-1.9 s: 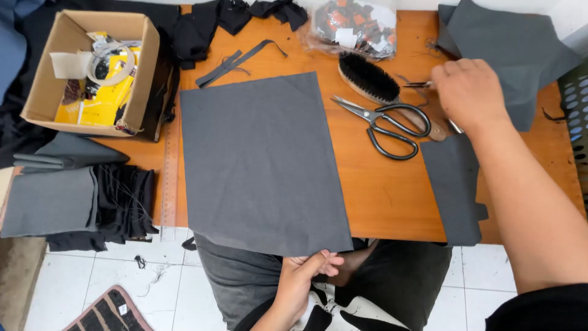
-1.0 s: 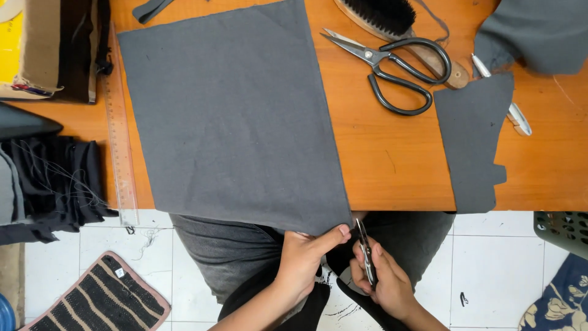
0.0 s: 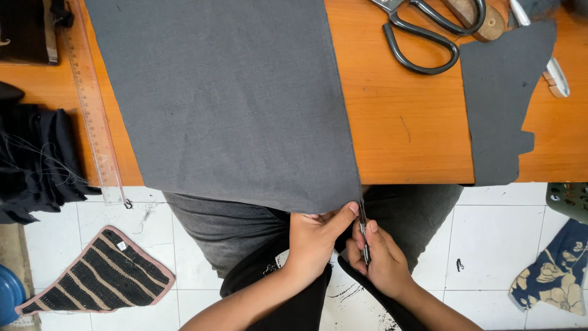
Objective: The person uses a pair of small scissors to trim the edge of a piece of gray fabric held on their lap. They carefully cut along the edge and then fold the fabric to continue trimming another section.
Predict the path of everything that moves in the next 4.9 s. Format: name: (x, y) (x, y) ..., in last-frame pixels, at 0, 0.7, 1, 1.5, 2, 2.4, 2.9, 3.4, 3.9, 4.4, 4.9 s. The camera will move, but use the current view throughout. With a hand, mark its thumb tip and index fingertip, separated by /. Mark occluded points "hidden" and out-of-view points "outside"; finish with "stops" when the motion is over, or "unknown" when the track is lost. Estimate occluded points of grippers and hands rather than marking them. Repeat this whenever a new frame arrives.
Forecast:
left hand: (357, 202)/(349, 220) (359, 204)/(354, 227) (358, 206)/(354, 230) (357, 206)/(351, 230) (357, 211)/(353, 229) (356, 211)/(351, 232) (356, 210)/(351, 232) (359, 210)/(351, 236) (357, 212)/(351, 237) (356, 213)/(355, 236) (355, 212)/(353, 242)

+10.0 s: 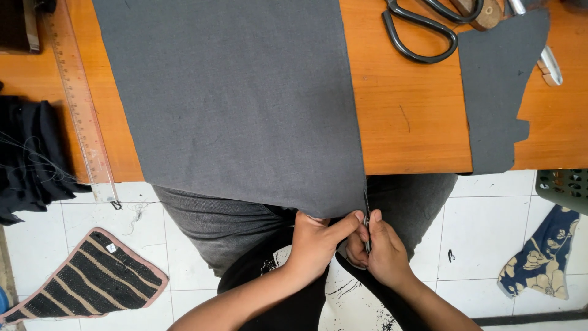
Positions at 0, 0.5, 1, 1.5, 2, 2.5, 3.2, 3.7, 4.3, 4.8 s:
large square gray fabric: (229, 80) (228, 80) (227, 80) (227, 80) (228, 80) (228, 80) (232, 84) (232, 102) (228, 112) (225, 116)
small thread snips: (367, 222) (368, 221) (367, 225) (367, 225) (368, 223) (369, 223) (381, 219) (370, 220) (389, 262) (367, 254)
left hand: (361, 212)/(360, 227) (361, 214)/(362, 233) (361, 214)/(360, 234) (361, 212)/(361, 234) (361, 214)/(362, 235) (362, 215)/(363, 233) (347, 199)/(344, 192) (340, 207)/(335, 181) (337, 214)/(331, 194) (341, 218)/(333, 190)
right hand: (376, 211)/(366, 255) (377, 212)/(365, 251) (376, 216)/(366, 253) (377, 218)/(364, 250) (377, 214)/(366, 256) (377, 212)/(365, 254) (394, 208)/(372, 236) (381, 218)/(358, 225) (404, 252)/(373, 257) (380, 242)/(352, 247)

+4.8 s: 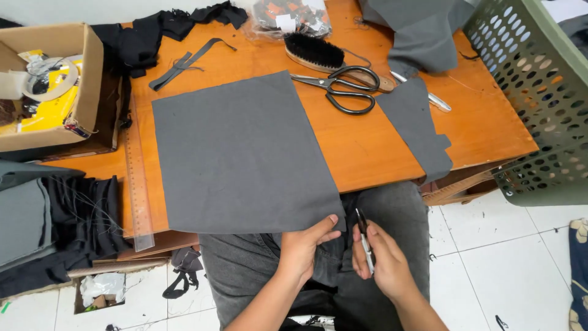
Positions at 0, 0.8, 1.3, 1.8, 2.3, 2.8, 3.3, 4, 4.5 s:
small thread snips: (365, 241) (355, 244) (350, 244) (349, 243) (350, 242) (350, 241) stops
left hand: (335, 216)/(325, 202) (339, 219)/(331, 214) (340, 224)/(326, 211) (341, 227)/(321, 211) (342, 230)/(321, 213) (342, 230)/(321, 213) (342, 231)/(322, 213) (345, 234)/(335, 221) (341, 233)/(332, 222)
right hand: (370, 225)/(352, 242) (359, 229)/(348, 252) (355, 227)/(345, 251) (354, 225)/(344, 252) (355, 225)/(347, 253) (356, 226)/(348, 252) (356, 226)/(348, 252) (357, 225)/(350, 254) (356, 222)/(352, 260)

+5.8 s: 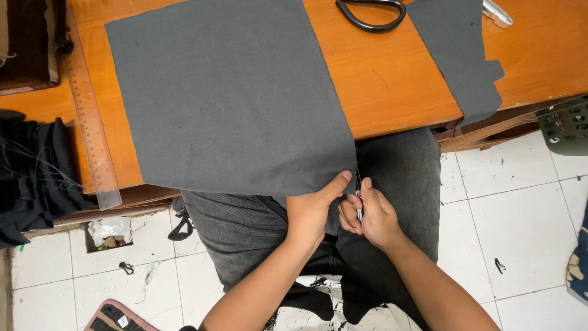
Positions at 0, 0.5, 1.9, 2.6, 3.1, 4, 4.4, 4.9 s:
left hand: (347, 177)/(330, 159) (348, 175)/(329, 158) (348, 180)/(325, 157) (349, 180)/(338, 169) (351, 174)/(331, 154) (352, 178)/(331, 159) stops
right hand: (369, 179)/(356, 208) (369, 182)/(356, 211) (368, 181)/(357, 212) (367, 179)/(356, 211) (368, 181)/(358, 211) (369, 177)/(361, 213) (370, 177)/(361, 218) (369, 177)/(361, 219)

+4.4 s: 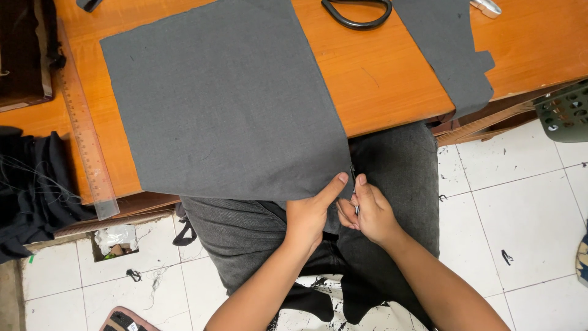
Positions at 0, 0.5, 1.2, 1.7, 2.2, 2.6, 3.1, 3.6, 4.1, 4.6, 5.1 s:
left hand: (345, 176)/(325, 159) (345, 176)/(326, 159) (343, 176)/(327, 158) (345, 177)/(327, 160) (344, 177)/(329, 160) (345, 178)/(330, 161) (347, 179)/(333, 162) (350, 180)/(339, 168) (352, 184)/(339, 168) (347, 178)/(331, 163) (347, 177)/(330, 161)

